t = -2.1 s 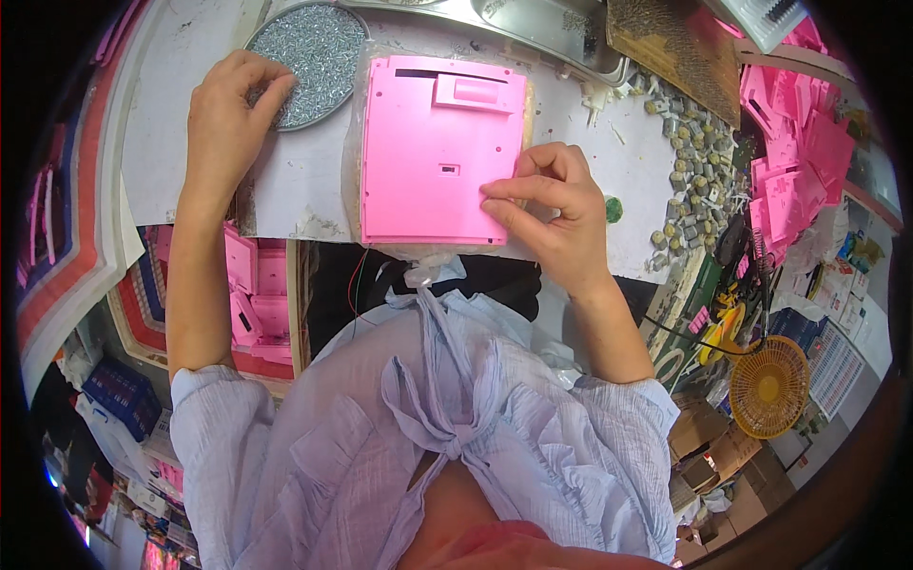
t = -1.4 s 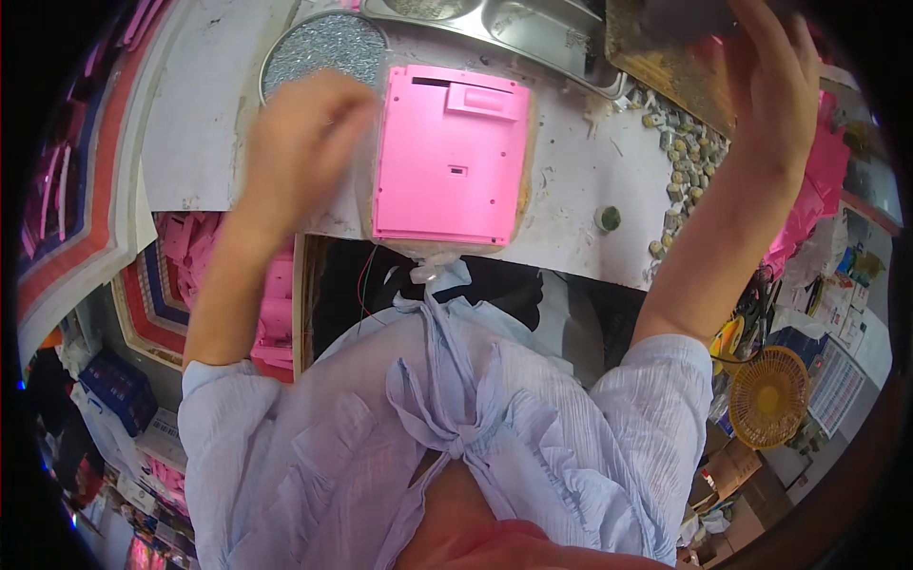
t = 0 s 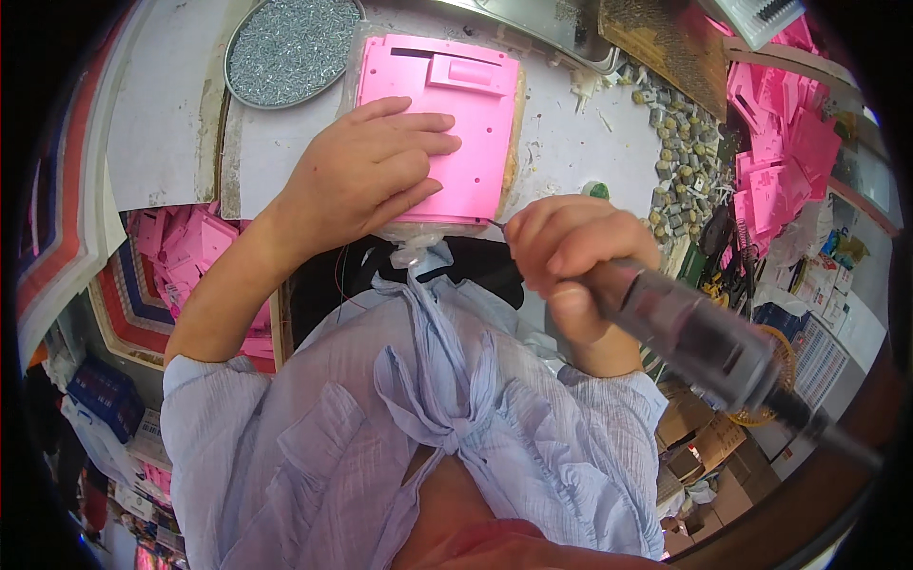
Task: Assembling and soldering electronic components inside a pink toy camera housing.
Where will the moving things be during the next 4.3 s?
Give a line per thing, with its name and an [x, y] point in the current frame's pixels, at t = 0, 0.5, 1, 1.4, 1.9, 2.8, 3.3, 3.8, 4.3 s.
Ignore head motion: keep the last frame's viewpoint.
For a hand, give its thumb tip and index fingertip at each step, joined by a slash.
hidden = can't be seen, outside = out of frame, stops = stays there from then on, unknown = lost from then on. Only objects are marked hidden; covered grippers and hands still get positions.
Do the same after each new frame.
grey electric screwdriver: [671, 321] [645, 303] [675, 201] [704, 41] [757, 46] outside outside outside [442, 144]
left hand: [425, 182]/[407, 175] [430, 183]/[414, 178] [432, 189]/[414, 185] [429, 197]/[408, 195] [434, 189]/[427, 175] [298, 62]/[297, 52] [318, 75]/[310, 65] [360, 125]/[349, 108] [337, 172]/[315, 179]
right hand: [546, 312]/[563, 262] [505, 278]/[527, 235] [516, 183]/[538, 154] [570, 20]/[585, 35] [806, 159]/[734, 57] outside [348, 44]/[374, 11] [389, 18]/[307, 4] [290, 221]/[336, 156]

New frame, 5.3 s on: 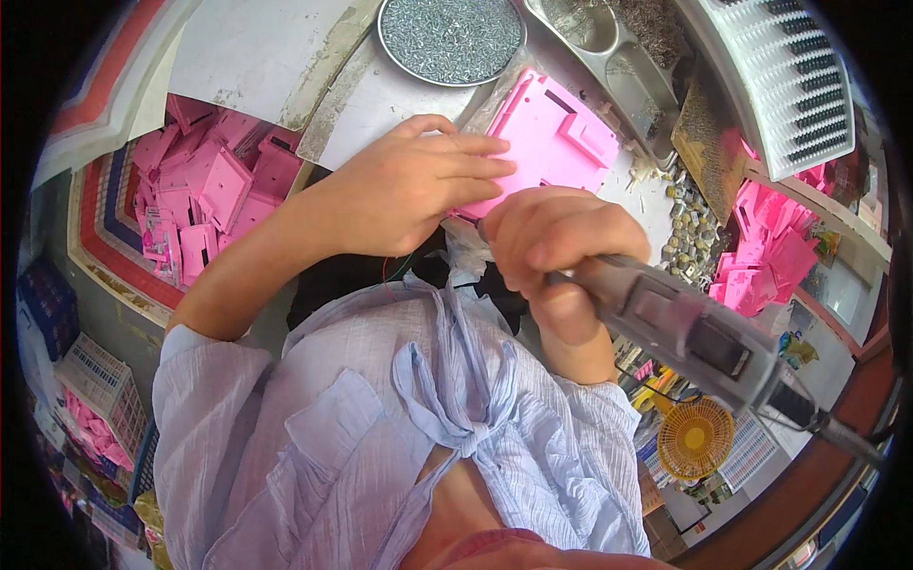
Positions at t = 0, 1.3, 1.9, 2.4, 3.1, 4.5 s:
closed pink toy housing: [535, 154] [535, 154] [535, 154] [438, 112] hidden hidden
grey electric screwdriver: [663, 321] [730, 317] [764, 268] [841, 322] [825, 250] [832, 93]
left hand: [447, 207]/[492, 189] [509, 198]/[555, 194] [523, 202]/[553, 194] [382, 83]/[396, 32] [195, 136]/[197, 144] unknown
right hand: [545, 309]/[545, 253] [652, 282]/[662, 253] [669, 195]/[668, 176] [778, 250]/[786, 221] [770, 214]/[795, 228] [759, 32]/[777, 23]

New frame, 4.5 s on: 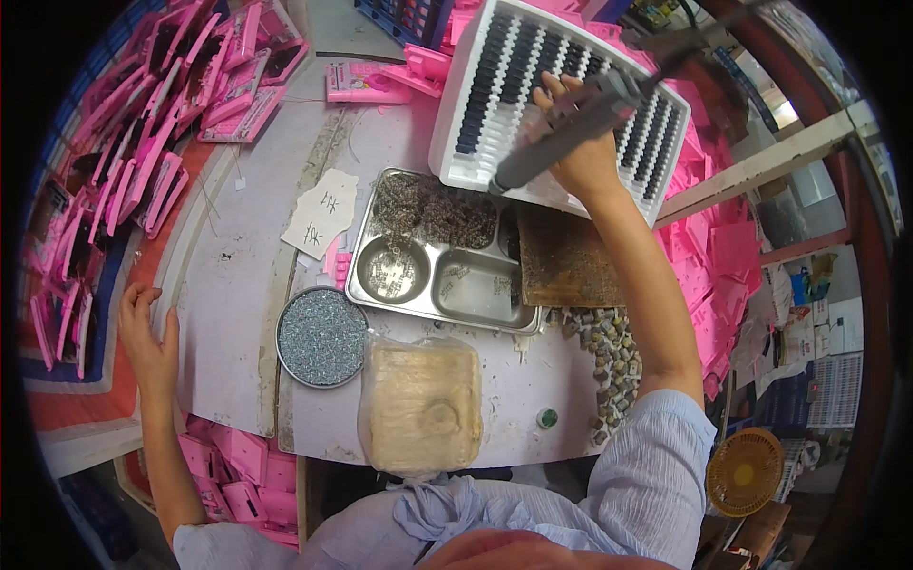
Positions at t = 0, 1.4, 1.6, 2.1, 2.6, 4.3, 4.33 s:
open pink housing with circuit board: hidden [143, 171] [131, 181] [102, 161] [390, 440] [424, 400] [426, 399]
left hand: [164, 311]/[153, 291] [177, 238]/[163, 224] [152, 193]/[131, 180] [79, 208]/[86, 203] [379, 362]/[381, 353] [390, 486]/[384, 483] [390, 490]/[386, 486]
right hand: [531, 127]/[535, 97] [570, 52]/[587, 33] [630, 142]/[639, 118] [630, 313]/[622, 300] [425, 389]/[386, 374] [394, 470]/[391, 456] [393, 469]/[391, 455]

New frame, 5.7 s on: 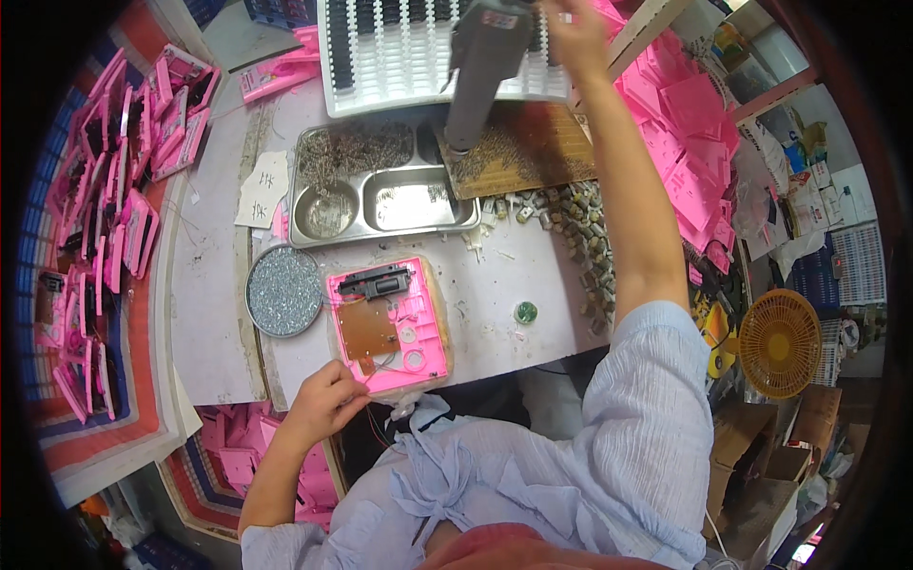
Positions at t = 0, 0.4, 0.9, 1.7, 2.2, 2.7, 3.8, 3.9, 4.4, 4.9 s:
small round black speaker: hidden [429, 338] [406, 362] stops
white plastic button with stem: hidden hidden hidden [474, 239] [534, 263] [483, 255] [418, 337] [419, 339] [475, 351] [437, 332]
left hand: [365, 405]/[360, 394] [363, 405]/[358, 395] [364, 406]/[360, 394] [361, 372]/[366, 352] [366, 211]/[357, 208] [373, 185]/[374, 170] [388, 347]/[392, 348] [390, 349]/[393, 350] [411, 337]/[407, 325] [385, 326]/[381, 324]
right hand: [546, 13]/[548, 9] [452, 335]/[443, 327] [422, 361]/[415, 352] [477, 246]/[486, 238] [522, 277]/[526, 259] [475, 260]/[473, 245] [427, 341]/[431, 327] [428, 344]/[432, 330] [487, 362]/[468, 340] [452, 343]/[445, 322]

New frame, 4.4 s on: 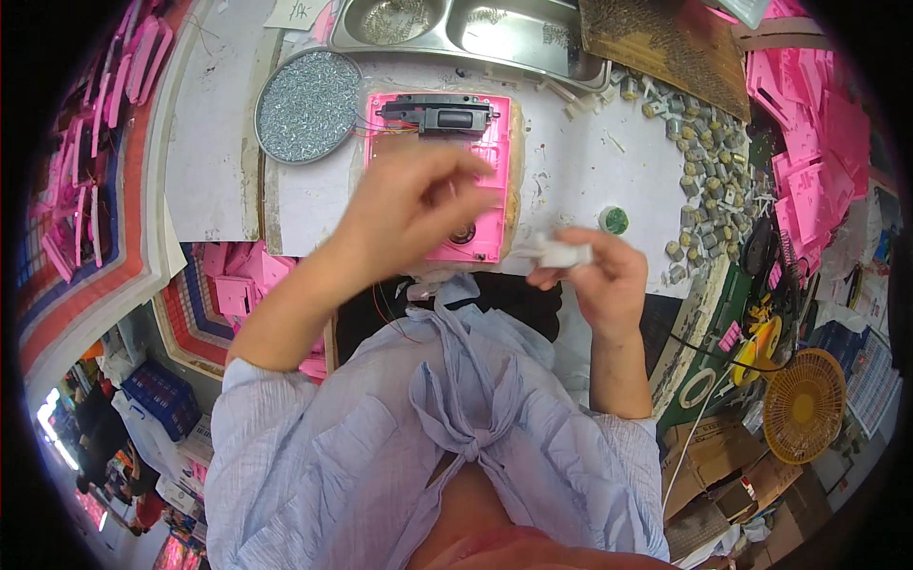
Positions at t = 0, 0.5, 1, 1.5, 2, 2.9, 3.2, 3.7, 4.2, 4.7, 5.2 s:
white plastic button with stem: [561, 255] [517, 207] [481, 195] [475, 196] [468, 193] [478, 192] stops
grey plastic button with stem: hidden hidden hidden hidden hidden [667, 140] [620, 167] [649, 201] [659, 217] [661, 231] [658, 229]
left hand: [479, 200]/[478, 182] [448, 174]/[442, 169] [436, 185]/[431, 179] [436, 186]/[433, 179] [443, 188]/[437, 181] [494, 211]/[498, 173] [609, 161]/[596, 149] [624, 208]/[623, 199] [634, 39]/[622, 26] [623, 36]/[615, 33] [674, 59]/[663, 51]
right hand: [565, 272]/[552, 234] [526, 226]/[530, 197] [515, 210]/[499, 187] [503, 215]/[493, 191] [496, 207]/[483, 186] [658, 141]/[669, 130] [616, 183]/[627, 159] [632, 218]/[648, 174] [641, 233]/[661, 195] [641, 247]/[663, 209] [644, 245]/[661, 214]

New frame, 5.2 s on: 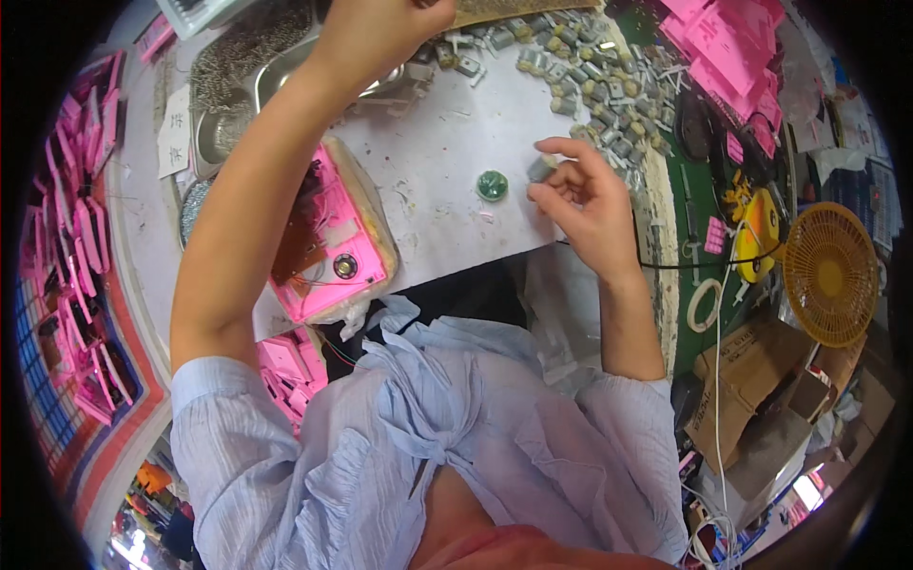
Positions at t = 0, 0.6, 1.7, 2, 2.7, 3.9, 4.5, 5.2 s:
grey plastic button with stem: [542, 168] [507, 176] [383, 262] [372, 281] [361, 273] [341, 194] hidden hidden
left hand: [444, 2]/[434, 2] [372, 271]/[372, 255] [373, 284]/[360, 274] [356, 291]/[338, 281] [359, 288]/[341, 276] [274, 242]/[254, 227] [283, 250]/[272, 249] [277, 252]/[267, 251]
right hand: [535, 191]/[536, 152] [518, 196]/[502, 159] [386, 271]/[376, 220] [381, 290]/[355, 271] [383, 282]/[359, 264] [352, 198]/[342, 179] [286, 236]/[273, 227] [291, 227]/[275, 222]

